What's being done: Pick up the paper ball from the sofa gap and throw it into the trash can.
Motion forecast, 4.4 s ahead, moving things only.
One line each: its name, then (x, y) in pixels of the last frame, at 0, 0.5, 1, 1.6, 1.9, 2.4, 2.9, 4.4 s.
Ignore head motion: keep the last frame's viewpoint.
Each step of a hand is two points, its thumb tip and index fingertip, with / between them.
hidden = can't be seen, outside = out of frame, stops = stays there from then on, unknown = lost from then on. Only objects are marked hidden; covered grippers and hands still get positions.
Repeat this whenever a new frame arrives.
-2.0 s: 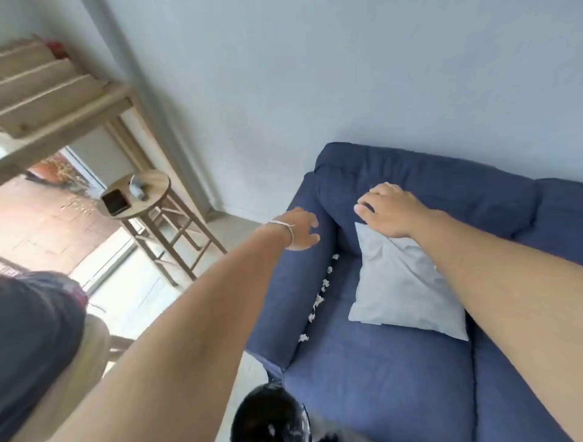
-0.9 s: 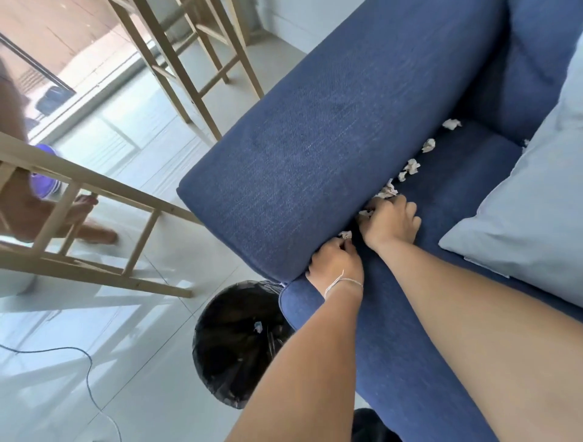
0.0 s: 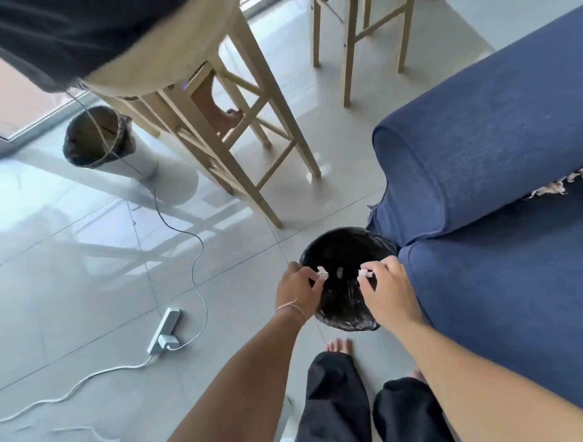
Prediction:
crumpled white paper ball: (322, 272) (342, 266) hidden hidden hidden hidden hidden hidden
crumpled white paper ball: (549, 190) (549, 190) (549, 190) (549, 190) (549, 190) (547, 187) (566, 188) (321, 265)
crumpled white paper ball: outside outside outside outside outside outside outside (359, 264)
left hand: (323, 276)/(319, 280) (324, 273)/(324, 268) (347, 252)/(341, 239) (508, 214)/(482, 178) outside (564, 187)/(540, 194) (574, 186)/(563, 190) (319, 268)/(317, 268)
right hand: (363, 276)/(362, 271) (364, 268)/(362, 264) (401, 258)/(400, 256) (566, 204)/(573, 198) (577, 185)/outside (580, 171)/outside outside (360, 263)/(360, 267)

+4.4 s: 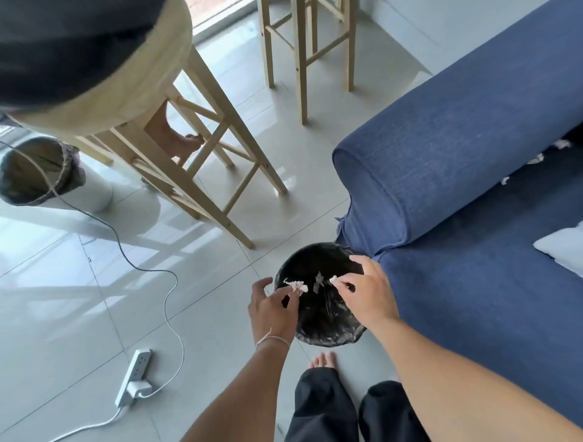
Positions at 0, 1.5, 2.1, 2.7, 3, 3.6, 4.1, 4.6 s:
small white paper ball: (505, 180) (505, 180) (505, 180) (504, 178) (517, 183) (417, 280) (319, 292) (315, 298)
crumpled white paper ball: (536, 159) (536, 159) (536, 159) (534, 161) (530, 164) (478, 259) (352, 279) hidden
left hand: (295, 290)/(294, 289) (521, 245)/(519, 217) (534, 196)/(511, 190) (510, 178)/(505, 180) (520, 180)/(514, 182) (426, 283)/(426, 288) (322, 291)/(322, 293) (320, 296)/(308, 286)
right hand: (335, 280)/(335, 284) (500, 240)/(510, 216) (555, 176)/(561, 162) (530, 160)/(529, 161) (527, 160)/(525, 162) (476, 266)/(474, 270) (353, 280)/(345, 280) (371, 288)/(372, 269)

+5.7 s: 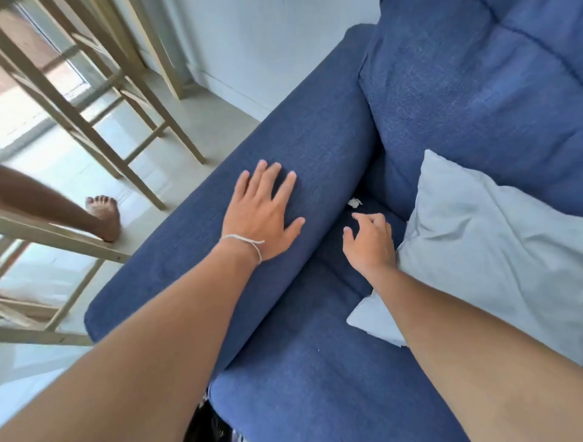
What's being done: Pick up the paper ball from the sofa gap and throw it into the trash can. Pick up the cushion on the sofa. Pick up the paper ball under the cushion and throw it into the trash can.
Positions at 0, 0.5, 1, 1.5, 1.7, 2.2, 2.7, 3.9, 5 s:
crumpled white paper ball: (354, 202) (353, 202) (352, 219) (260, 366) (200, 433) outside hidden hidden hidden
light grey square cushion: (487, 260) (487, 260) (487, 260) (487, 260) (487, 260) (487, 260) (487, 260) (420, 360) (412, 363)
crumpled white paper ball: hidden hidden hidden hidden hidden hidden hidden (459, 225) (416, 224)
crumpled white paper ball: hidden hidden hidden hidden hidden hidden hidden (525, 262) (468, 258)
left hand: (300, 219)/(287, 175) (300, 211)/(285, 165) (300, 213)/(286, 166) (183, 368)/(164, 314) outside/(81, 401) outside (239, 401)/(245, 366) (427, 354)/(402, 311) (418, 227)/(404, 230)
right hand: (349, 228)/(356, 215) (357, 207)/(360, 206) (354, 220)/(354, 221) (260, 370)/(261, 369) (197, 437)/(205, 431) outside/(173, 426) (349, 371)/(363, 350) (508, 441)/(544, 392) (461, 256)/(460, 262)

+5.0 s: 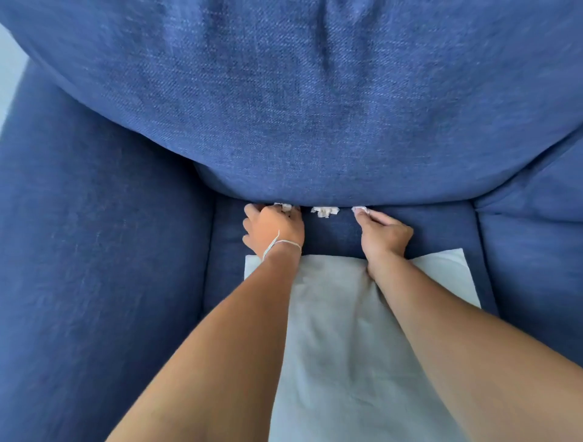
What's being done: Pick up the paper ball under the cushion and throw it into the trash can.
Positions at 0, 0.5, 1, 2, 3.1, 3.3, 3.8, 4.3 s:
crumpled white paper ball: (283, 208) (240, 258) outside hidden hidden hidden hidden hidden
crumpled white paper ball: (359, 210) (316, 221) outside outside hidden hidden hidden hidden
left hand: (292, 206)/(284, 215) (249, 252)/(252, 282) outside outside outside/(168, 412) (305, 318)/(281, 286) (333, 213)/(318, 209) (313, 222)/(317, 226)
right hand: (354, 208)/(359, 212) (317, 221)/(317, 228) outside outside (267, 401)/(283, 361) (342, 292)/(353, 271) (355, 229)/(364, 210) (353, 241)/(354, 221)

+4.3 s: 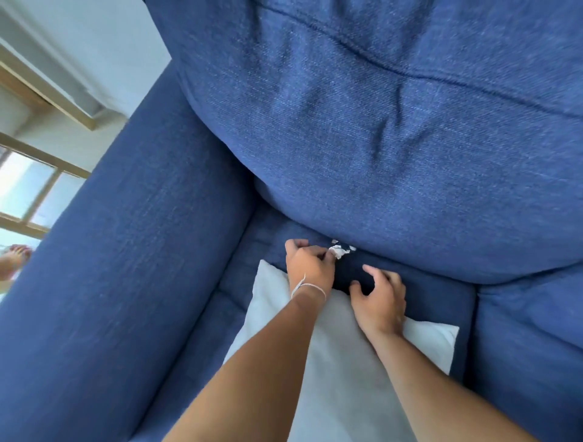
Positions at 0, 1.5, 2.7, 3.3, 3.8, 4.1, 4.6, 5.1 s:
tiny white paper scrap: (352, 248) (352, 248) (340, 243) (342, 243) (270, 275) (110, 368) outside hidden
left hand: (328, 254)/(331, 258) outside (163, 247)/(124, 201) (165, 245)/(127, 200) (142, 270)/(118, 229) outside outside outside
right hand: (355, 283)/(363, 266) outside (326, 241)/(342, 248) (336, 239)/(346, 248) (264, 280)/(263, 282) (93, 385)/(93, 381) outside outside

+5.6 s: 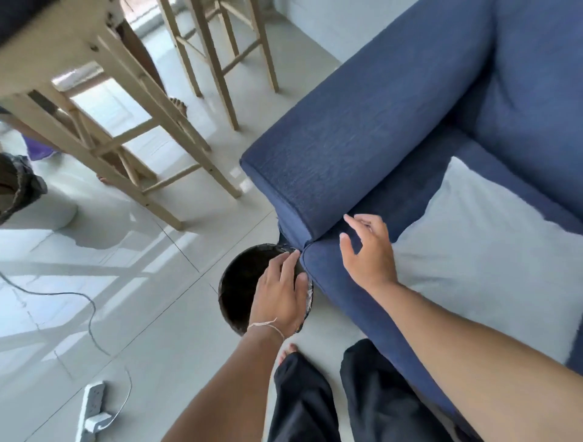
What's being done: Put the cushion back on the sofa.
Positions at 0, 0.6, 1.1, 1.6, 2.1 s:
light grey square cushion: (492, 255) (500, 271) (572, 219) outside outside
left hand: (301, 274)/(295, 254) (474, 214)/(463, 191) (574, 163)/(545, 164) outside/(576, 103) (413, 100)/(390, 43)
right hand: (345, 234)/(346, 216) (562, 254)/(578, 251) outside outside (560, 145)/outside

